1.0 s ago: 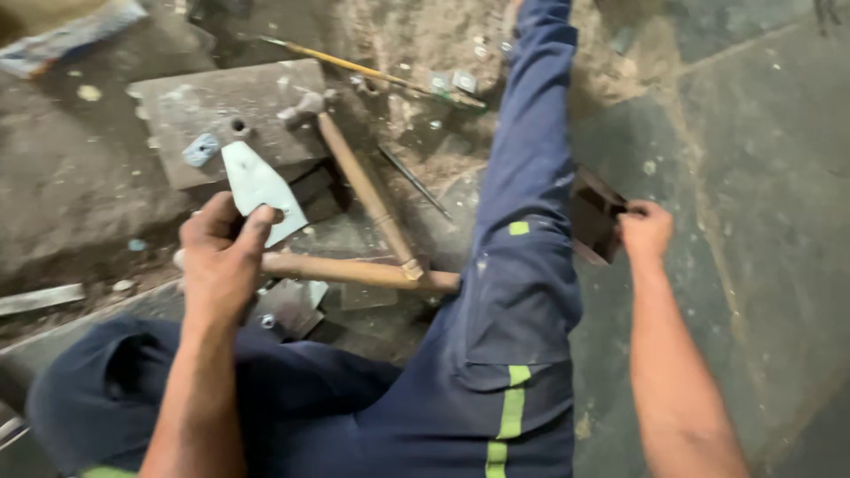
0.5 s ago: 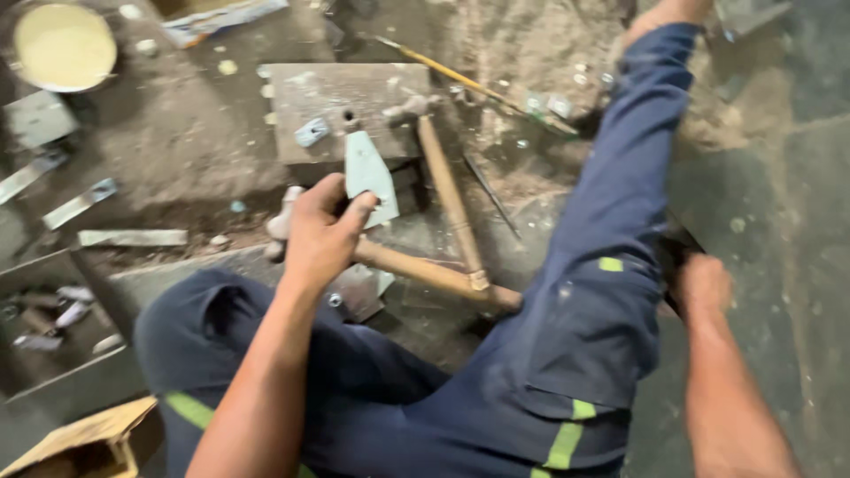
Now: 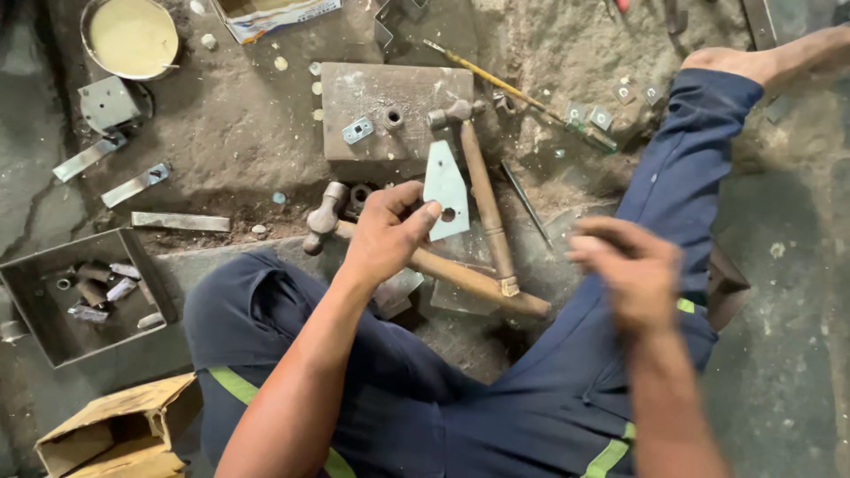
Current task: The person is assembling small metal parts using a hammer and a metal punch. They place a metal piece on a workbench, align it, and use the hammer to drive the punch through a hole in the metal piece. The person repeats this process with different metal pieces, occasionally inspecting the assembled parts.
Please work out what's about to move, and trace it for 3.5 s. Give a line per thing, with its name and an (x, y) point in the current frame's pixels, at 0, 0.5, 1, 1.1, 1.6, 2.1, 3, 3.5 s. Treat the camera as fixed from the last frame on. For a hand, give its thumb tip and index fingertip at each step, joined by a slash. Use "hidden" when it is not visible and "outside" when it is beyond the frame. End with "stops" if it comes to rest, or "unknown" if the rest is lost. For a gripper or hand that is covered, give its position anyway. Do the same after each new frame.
tapered flat metal plate with holes: (445, 193) (469, 218) stops
left hand: (438, 205)/(445, 209) (458, 248)/(458, 243) (455, 249)/(463, 240) (456, 248)/(462, 239) (459, 242)/(455, 227) (456, 234)/(448, 232) stops
right hand: (588, 246)/(585, 230) (488, 251)/(483, 240) (483, 249)/(482, 238) (481, 250)/(481, 235) (470, 252)/(474, 247) (482, 252)/(489, 252) (469, 253)/(465, 245) (470, 250)/(466, 242)

